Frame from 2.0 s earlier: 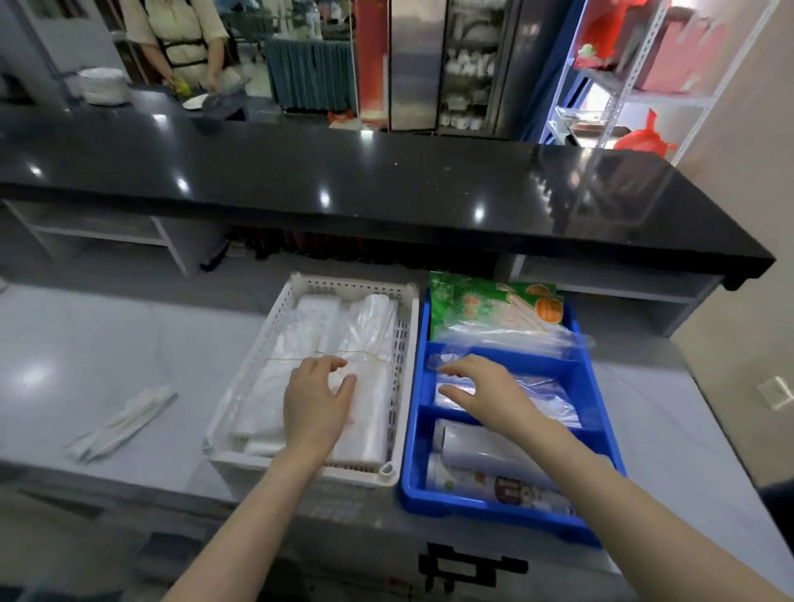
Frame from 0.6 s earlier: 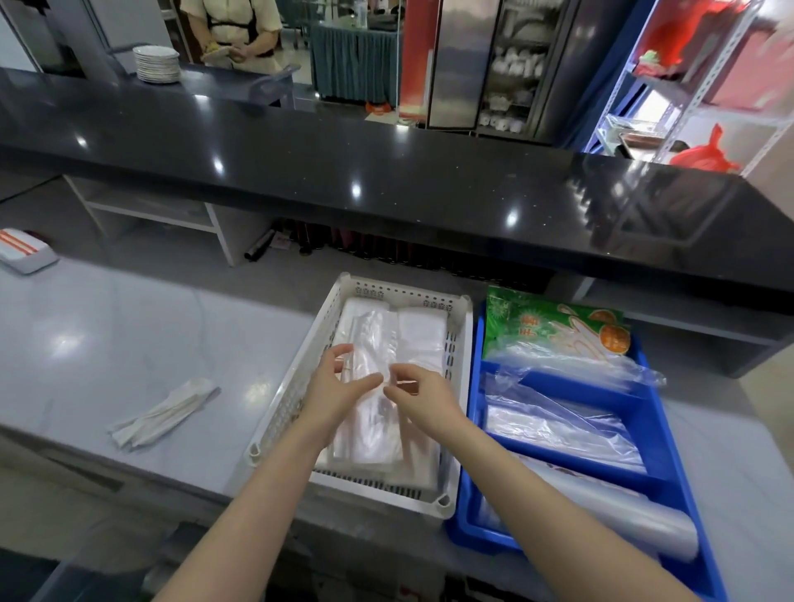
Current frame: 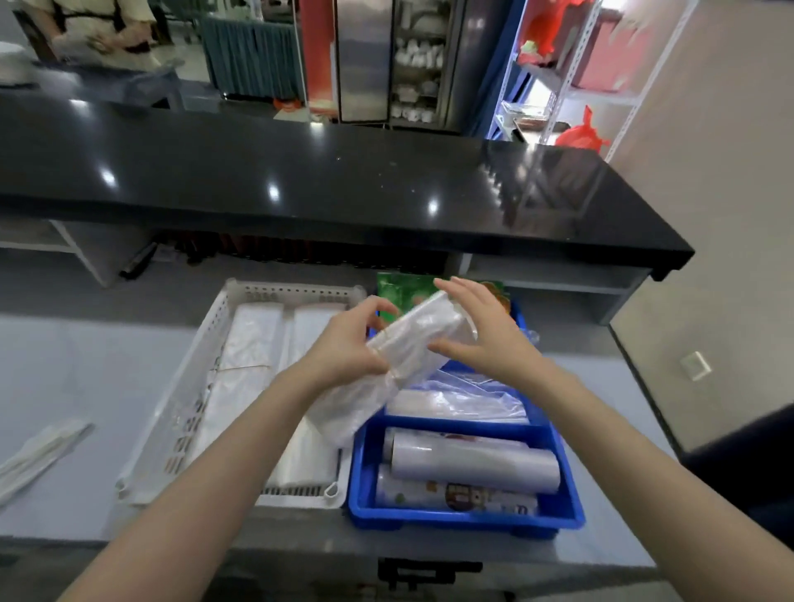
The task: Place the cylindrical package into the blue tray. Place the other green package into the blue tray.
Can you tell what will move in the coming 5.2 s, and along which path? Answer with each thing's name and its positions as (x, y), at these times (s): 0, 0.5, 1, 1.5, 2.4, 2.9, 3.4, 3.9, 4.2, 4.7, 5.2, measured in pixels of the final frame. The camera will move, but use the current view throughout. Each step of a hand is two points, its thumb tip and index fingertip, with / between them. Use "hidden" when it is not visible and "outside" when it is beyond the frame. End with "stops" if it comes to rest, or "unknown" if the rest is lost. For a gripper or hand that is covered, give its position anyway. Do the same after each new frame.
bundle of clear plastic bags: (395, 360) (462, 391) (457, 395) (456, 388) (452, 394) stops
left hand: (389, 368)/(399, 315) (445, 403)/(440, 367) (420, 410)/(415, 389) (422, 388)/(429, 351) (253, 434)/(259, 421) outside outside outside outside outside outside
right hand: (430, 343)/(435, 283) (494, 380)/(490, 374) (491, 406)/(487, 394) (489, 392)/(478, 354) (314, 422)/(306, 409) outside outside outside outside outside outside

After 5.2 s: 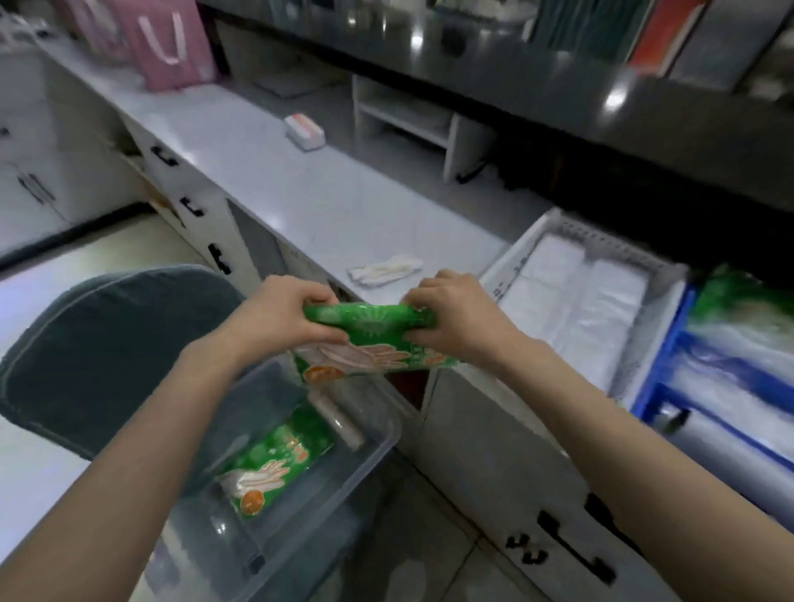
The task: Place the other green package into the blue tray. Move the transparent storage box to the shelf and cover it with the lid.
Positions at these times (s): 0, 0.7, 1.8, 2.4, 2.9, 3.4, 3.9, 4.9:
green disposable glove package: (372, 338) outside outside (759, 317) (775, 330) (753, 335) (748, 311) (748, 311)
transparent storage box: (267, 478) hidden hidden hidden hidden hidden hidden (273, 461)
left hand: (348, 341)/(335, 324) outside (779, 365)/outside (790, 332)/outside (786, 342)/outside (774, 352)/(793, 299) (700, 327)/(707, 291) (186, 507)/(168, 494)
right hand: (407, 337)/(406, 310) outside outside outside outside outside outside (330, 407)/(333, 378)

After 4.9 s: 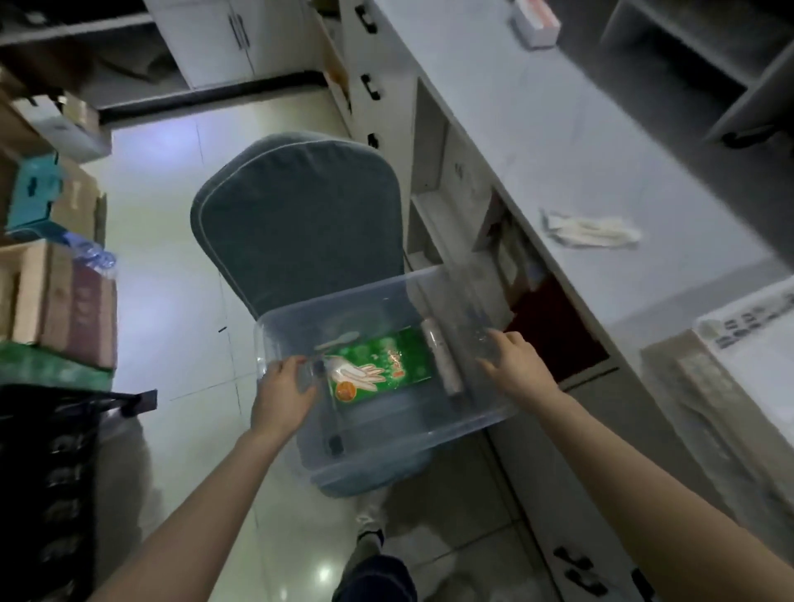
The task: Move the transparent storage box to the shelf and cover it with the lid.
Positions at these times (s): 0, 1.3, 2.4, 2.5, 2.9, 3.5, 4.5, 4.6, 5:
transparent storage box: (387, 372) (385, 489) hidden hidden hidden hidden outside outside outside
left hand: (316, 383)/(304, 363) (257, 426)/(269, 387) outside outside unknown
right hand: (476, 358)/(487, 328) (551, 519)/(557, 458) unknown

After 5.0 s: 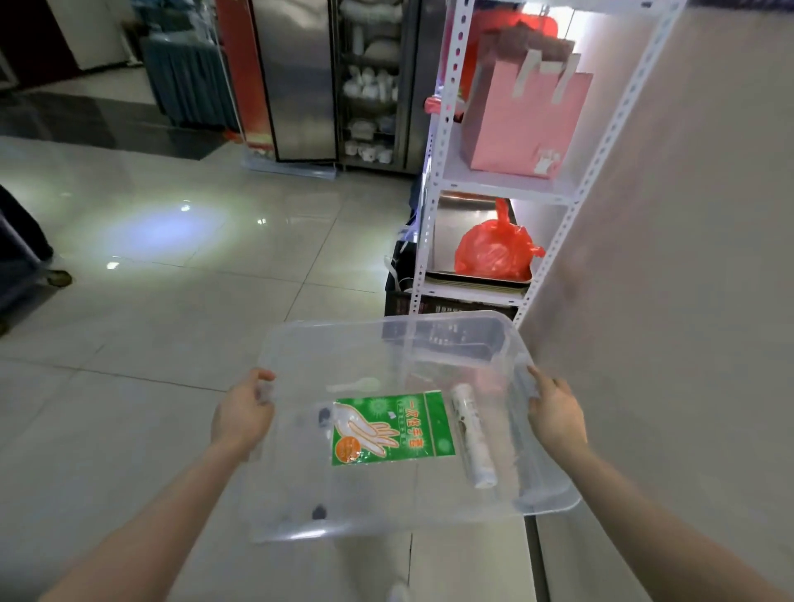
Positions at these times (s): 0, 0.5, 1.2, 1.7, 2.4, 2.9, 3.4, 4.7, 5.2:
transparent storage box: (399, 428) (299, 299) (295, 215) (330, 180) (361, 204) (359, 237) (375, 266) stops
transparent box lid: hidden hidden hidden hidden (417, 254) (417, 254) (417, 254) (411, 256) (403, 244)
left hand: (264, 402)/(272, 380) (203, 283)/(203, 268) (237, 185)/(240, 177) (289, 157)/(293, 152) (331, 184)/(337, 183) (348, 213)/(354, 212) (376, 241)/(383, 240) (389, 224)/(398, 223) (397, 223)/(409, 222)
right hand: (540, 403)/(531, 368) (395, 261)/(389, 247) (367, 203)/(366, 194) (383, 180)/(389, 169) (401, 206)/(409, 199) (381, 250)/(393, 246) (372, 285)/(386, 284) (387, 247)/(393, 245) (367, 250)/(374, 241)

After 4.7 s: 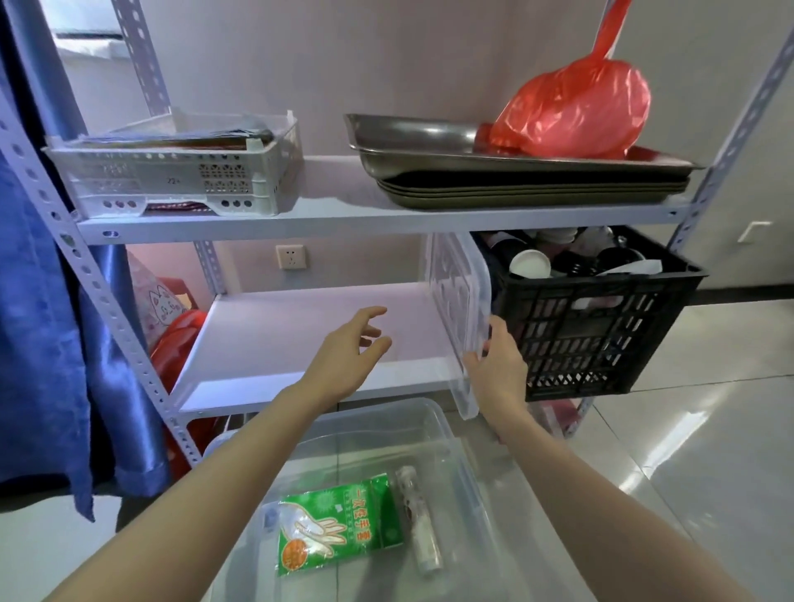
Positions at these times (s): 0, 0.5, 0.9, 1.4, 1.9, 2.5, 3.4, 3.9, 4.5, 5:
transparent storage box: (360, 515) (360, 515) (360, 515) (360, 515) (360, 515) (360, 515) (360, 515) (340, 537) (327, 549) (301, 454)
transparent box lid: (459, 310) (382, 351) (367, 421) (327, 482) (343, 504) (337, 511) (337, 515) (338, 519) (326, 515) (302, 379)
left hand: (388, 334)/(388, 307) (361, 323)/(318, 315) (309, 420)/(269, 387) (253, 502)/(183, 494) (178, 591)/outside (187, 552)/(177, 538) (197, 550)/(178, 541) (193, 548)/(184, 553) (182, 536)/(163, 511) (118, 420)/(98, 372)
right hand: (472, 350)/(487, 317) (466, 437)/(450, 400) (468, 480)/(480, 457) (452, 503)/(459, 479) (467, 502)/(469, 483) (464, 477)/(460, 468) (451, 475)/(466, 454) (455, 475)/(462, 457) (467, 486)/(478, 454) (473, 381)/(492, 345)

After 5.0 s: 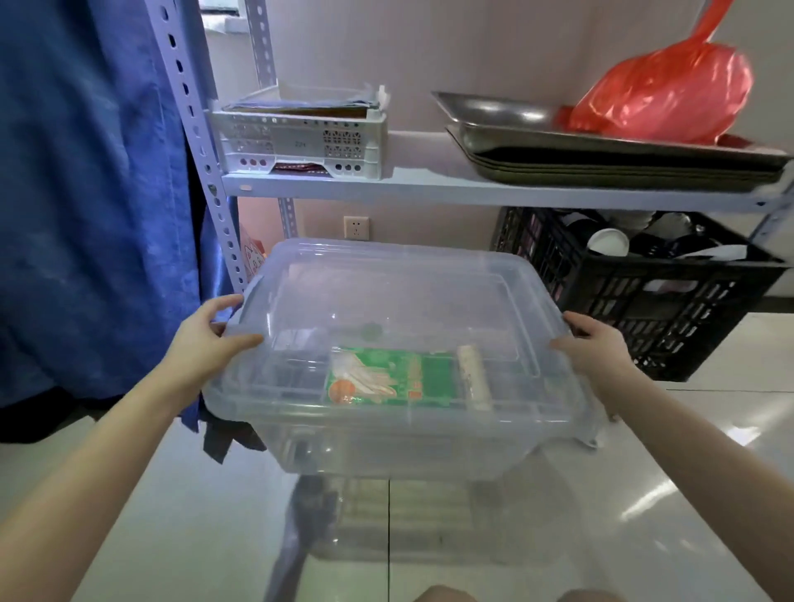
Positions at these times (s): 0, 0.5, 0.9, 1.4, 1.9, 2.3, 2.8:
transparent storage box: (397, 385) (416, 347) (408, 317) (405, 300) (408, 282) (410, 269) (418, 254)
transparent box lid: (397, 325) (415, 289) (411, 265) (404, 256) (406, 231) (411, 228) (412, 219)
left hand: (263, 337)/(247, 299) (280, 291)/(280, 264) (286, 269)/(284, 248) (364, 309)/(350, 270) (369, 263)/(343, 252) (357, 257)/(359, 227) (361, 241)/(358, 224)
right hand: (550, 342)/(568, 314) (564, 290)/(567, 268) (549, 272)/(554, 260) (519, 264)/(520, 251) (477, 271)/(476, 245) (473, 261)/(471, 229) (504, 225)/(496, 219)

